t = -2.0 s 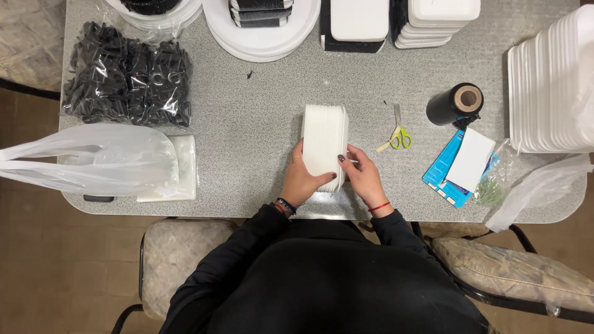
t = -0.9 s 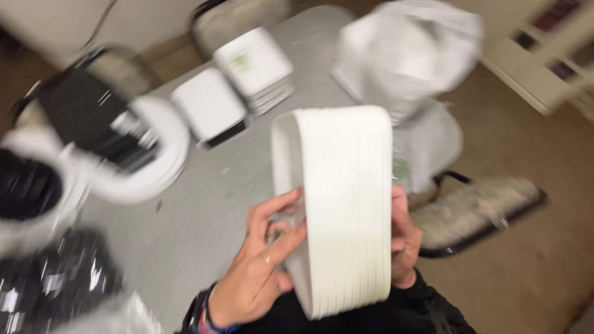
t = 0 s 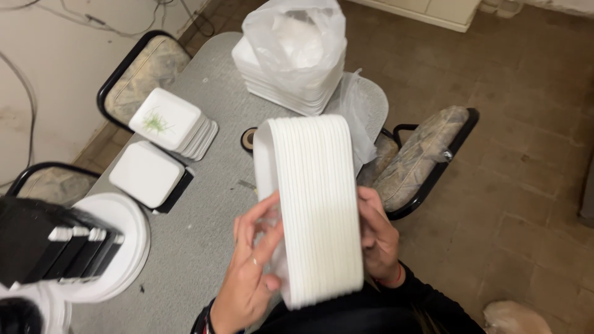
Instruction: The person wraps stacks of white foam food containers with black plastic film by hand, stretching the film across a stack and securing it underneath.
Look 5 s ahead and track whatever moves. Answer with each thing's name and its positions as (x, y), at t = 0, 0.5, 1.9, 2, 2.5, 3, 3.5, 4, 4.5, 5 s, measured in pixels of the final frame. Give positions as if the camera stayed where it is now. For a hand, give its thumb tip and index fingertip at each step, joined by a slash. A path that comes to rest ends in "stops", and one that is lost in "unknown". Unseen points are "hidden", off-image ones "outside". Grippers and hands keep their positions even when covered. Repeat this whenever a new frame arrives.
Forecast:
stack of white foam trays: (311, 210) (273, 195) (240, 229) (239, 229) (242, 231) (242, 228) (238, 229) (236, 230) (218, 233) (221, 236)
left hand: (276, 276)/(293, 218) (286, 236)/(292, 206) (226, 253)/(226, 230) (225, 253)/(226, 230) (227, 254)/(227, 230) (218, 252)/(226, 231) (213, 252)/(234, 228) (210, 255)/(231, 231) (206, 254)/(223, 231) (209, 253)/(217, 231)
right hand: (372, 239)/(350, 198) (302, 237)/(307, 182) (288, 215)/(282, 206) (288, 215)/(282, 206) (293, 208)/(290, 207) (349, 164)/(353, 167) (373, 212)/(381, 211) (340, 187)/(349, 189) (262, 246)/(245, 219) (269, 237)/(254, 216)

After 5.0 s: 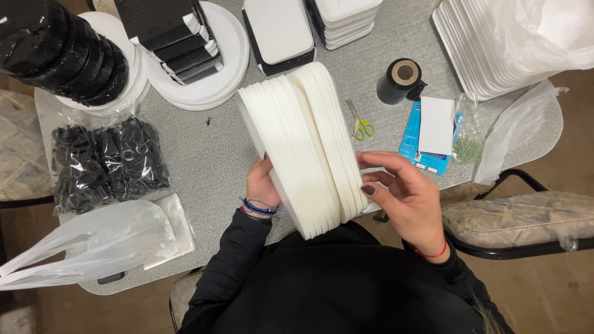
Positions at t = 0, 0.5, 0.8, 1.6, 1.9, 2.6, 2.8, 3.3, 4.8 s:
stack of white foam trays: (302, 148) (297, 151) (290, 152) (290, 156) (291, 156) (306, 155) (307, 155) (307, 154) (295, 140)
left hand: (270, 154)/(286, 139) (266, 157)/(287, 143) (255, 159)/(280, 146) (246, 158)/(273, 141) (250, 160)/(274, 144) (273, 167)/(278, 151) (275, 165)/(280, 151) (274, 165)/(281, 150) (273, 149)/(261, 133)
right hand: (366, 186)/(367, 156) (359, 183)/(373, 151) (363, 180)/(372, 167) (356, 185)/(354, 164) (356, 184)/(355, 163) (369, 174)/(369, 170) (371, 173)/(370, 170) (385, 173)/(384, 173) (341, 173)/(330, 128)

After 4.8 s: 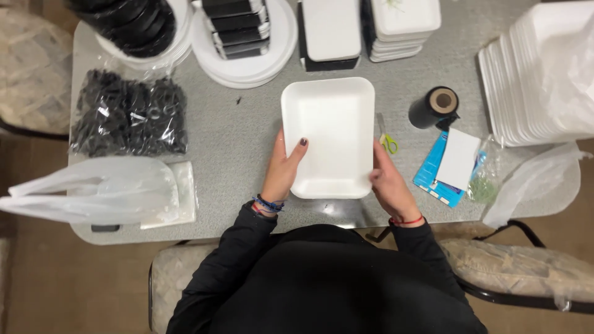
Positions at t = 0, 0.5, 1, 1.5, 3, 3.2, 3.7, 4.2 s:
stack of white foam trays: (329, 137) (318, 132) (331, 139) (332, 140) (307, 154) stops
left hand: (305, 141)/(295, 123) (293, 153)/(275, 118) (329, 180)/(299, 121) (299, 159)/(285, 128) (323, 183)/(295, 142) stops
right hand: (366, 181)/(365, 134) (349, 149)/(340, 142) (354, 156)/(341, 147) (348, 161)/(348, 143) (326, 170)/(329, 157) (328, 169)/(333, 148) (321, 171)/(326, 153) (325, 170)/(326, 154)

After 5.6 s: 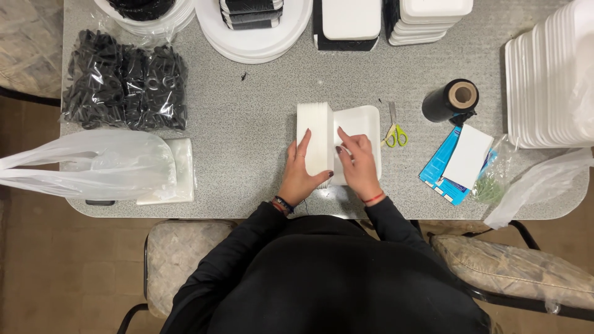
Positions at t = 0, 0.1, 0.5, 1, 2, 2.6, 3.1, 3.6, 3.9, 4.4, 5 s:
right hand: (339, 151)/(337, 129) (339, 150)/(332, 127) (341, 164)/(328, 149) (330, 149)/(333, 143) (327, 144)/(332, 145) (350, 156)/(351, 157) (329, 144)/(331, 143) (355, 134)/(358, 136) (356, 138)/(356, 142) (328, 140)/(335, 144) (380, 147)/(380, 148)

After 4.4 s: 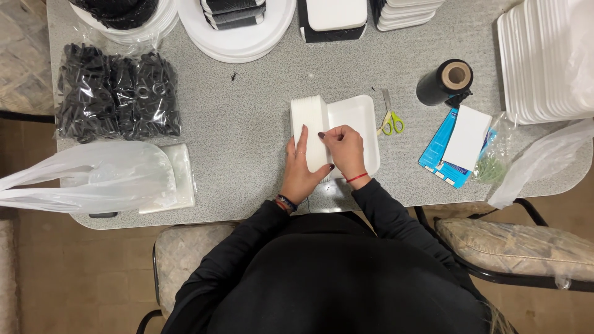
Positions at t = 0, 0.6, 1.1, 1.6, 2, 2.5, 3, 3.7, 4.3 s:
right hand: (321, 135)/(329, 139) (374, 138)/(374, 139) (406, 239)/(405, 241) (400, 233)/(401, 238) (397, 166)/(397, 168) (341, 149)/(338, 139) (334, 152)/(338, 140) (331, 154)/(336, 130) (328, 155)/(335, 139)

